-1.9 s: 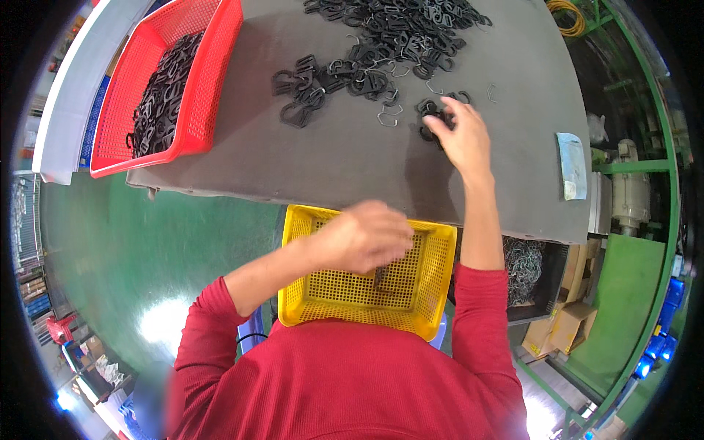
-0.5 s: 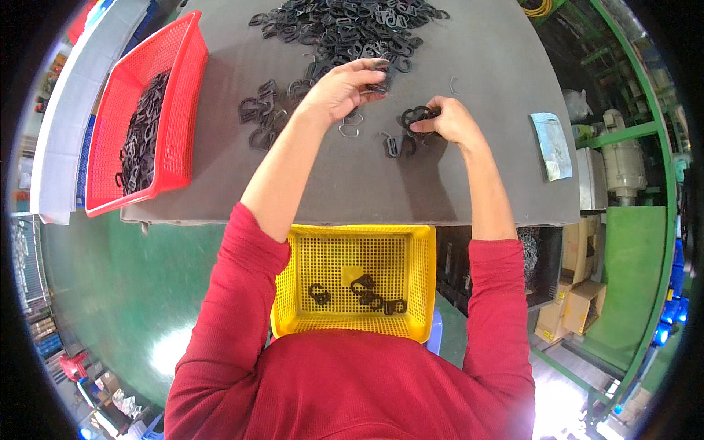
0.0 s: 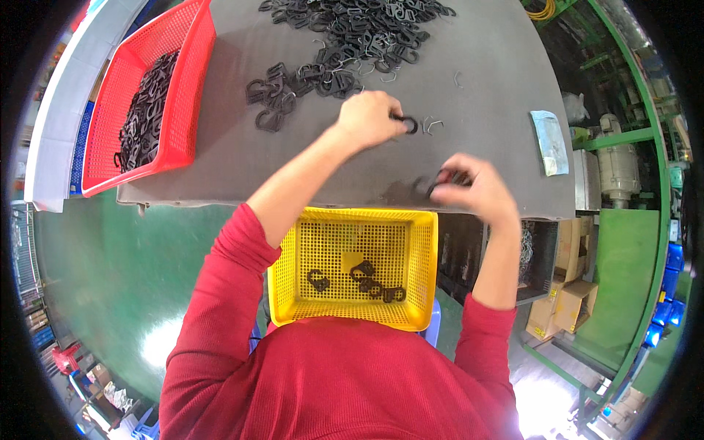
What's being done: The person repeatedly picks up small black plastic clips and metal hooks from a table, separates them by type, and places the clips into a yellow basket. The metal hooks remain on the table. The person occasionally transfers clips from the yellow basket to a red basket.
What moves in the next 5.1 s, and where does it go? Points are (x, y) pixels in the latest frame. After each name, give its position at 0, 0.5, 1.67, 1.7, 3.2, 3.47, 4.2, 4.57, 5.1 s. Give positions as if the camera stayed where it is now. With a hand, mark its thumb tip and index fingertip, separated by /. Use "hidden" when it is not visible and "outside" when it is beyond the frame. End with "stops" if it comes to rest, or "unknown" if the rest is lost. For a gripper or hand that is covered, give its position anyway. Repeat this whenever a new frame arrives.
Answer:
black plastic clip: (404, 124) (353, 135) hidden hidden hidden hidden hidden hidden hidden
bunch of black plastic clips: hidden hidden (322, 67) (319, 61) (297, 85) hidden hidden hidden hidden
left hand: (408, 129)/(398, 119) (353, 139)/(346, 140) (318, 57)/(316, 45) (316, 55)/(314, 44) (304, 63)/(316, 72) (359, 146)/(341, 126) (321, 103)/(322, 87) (251, 75)/(248, 79) (268, 92)/(267, 86)
right hand: (433, 196)/(438, 178) (405, 130)/(407, 112) (437, 99)/(432, 97) (426, 105)/(428, 103) (412, 131)/(424, 122) (429, 104)/(436, 104) (353, 104)/(355, 89) (328, 86)/(334, 88) (363, 73)/(368, 70)

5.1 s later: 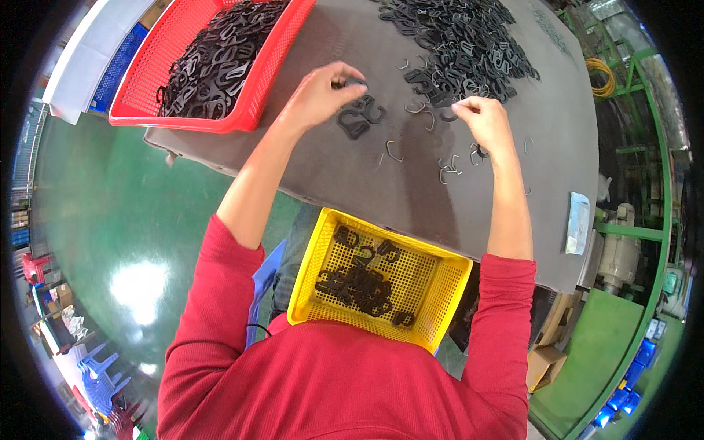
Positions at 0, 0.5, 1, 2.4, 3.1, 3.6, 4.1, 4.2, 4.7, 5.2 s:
bunch of black plastic clips: (359, 117) (352, 131) (379, 223) hidden hidden hidden hidden hidden hidden hidden
bunch of black plastic clips: hidden hidden hidden (398, 55) (400, 77) (391, 72) (413, 68) (417, 66) (389, 110) (375, 115)
bunch of black plastic clips: hidden hidden hidden (486, 122) (497, 137) (488, 138) (478, 110) (474, 110) (478, 120) (425, 216)
left hand: (361, 89)/(359, 81) (339, 120)/(362, 108) (371, 228)/(390, 214) (411, 68)/(414, 67) (416, 76)/(409, 80) (408, 59)/(409, 64) (416, 77)/(403, 60) (418, 75)/(409, 60) (387, 116)/(390, 101) (396, 145)/(392, 138)
right hand: (455, 108)/(458, 106) (386, 259)/(388, 246) (466, 162)/(473, 143) (486, 128)/(487, 120) (506, 133)/(502, 126) (473, 132)/(479, 133) (469, 116)/(481, 109) (461, 120)/(471, 110) (462, 131)/(469, 123) (410, 227)/(411, 205)

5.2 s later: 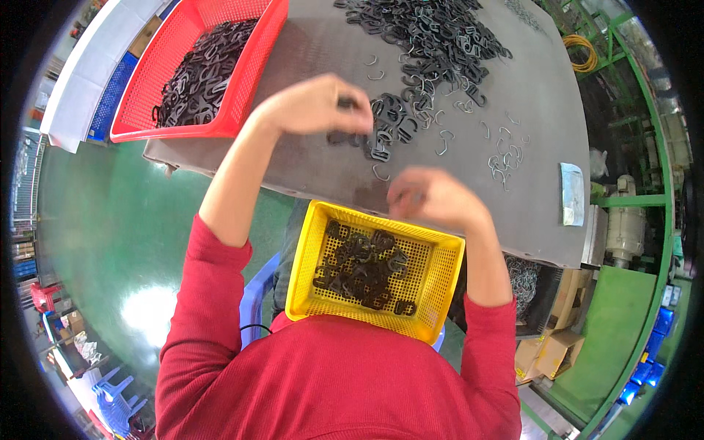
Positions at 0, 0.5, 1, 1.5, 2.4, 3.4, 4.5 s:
bunch of black plastic clips: hidden (448, 114) (439, 128) (457, 130) (448, 113) hidden hidden
black plastic clip: hidden hidden (418, 82) (374, 72) (361, 91) hidden hidden
left hand: (369, 130)/(366, 125) (408, 109)/(401, 95) (412, 83)/(410, 77) (370, 56)/(372, 63) (361, 92)/(352, 88) (423, 60)/(416, 50) (367, 117)/(367, 110)
right hand: (395, 210)/(395, 189) (446, 124)/(450, 119) (425, 130)/(432, 123) (447, 106)/(449, 114) (426, 130)/(432, 138) (435, 109)/(442, 102) (435, 119)/(437, 112)

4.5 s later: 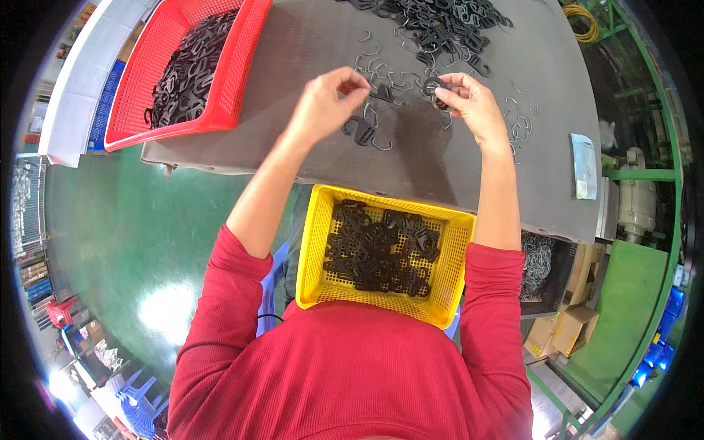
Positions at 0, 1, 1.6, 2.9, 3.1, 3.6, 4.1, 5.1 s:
black plastic clip: hidden hidden hidden hidden hidden hidden (494, 89) (467, 198)
left hand: (363, 94)/(363, 87) (349, 134)/(351, 118) (432, 100)/(430, 73) (329, 65)/(340, 62) (338, 25)/(335, 18) (418, 20)/(407, 18) (343, 50)/(336, 55) (460, 88)/(459, 70)
right hand: (435, 91)/(437, 84) (396, 109)/(404, 102) (468, 100)/(488, 82) (553, 228)/(558, 222) (546, 167)/(551, 159) (417, 35)/(433, 14) (480, 83)/(488, 79) (468, 220)/(456, 197)

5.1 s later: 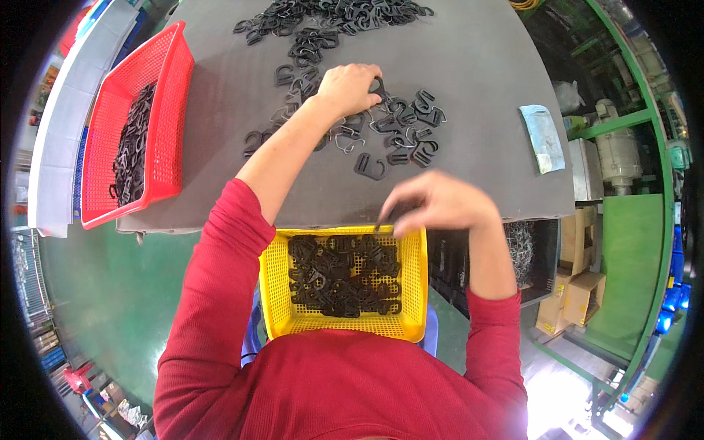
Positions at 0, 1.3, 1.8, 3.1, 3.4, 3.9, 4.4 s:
black plastic clip: hidden hidden (421, 113) (441, 103) (363, 275) hidden hidden
left hand: (379, 97)/(376, 78) (337, 111)/(325, 108) (351, 245)/(354, 222) (390, 146)/(379, 142) (324, 74)/(333, 87) (378, 179)/(372, 159) (339, 237)/(336, 229)
right hand: (401, 235)/(385, 214) (395, 109)/(403, 107) (397, 209)/(398, 191) (451, 108)/(452, 103) (381, 264)/(380, 246) (360, 125)/(371, 107) (367, 197)/(366, 179)

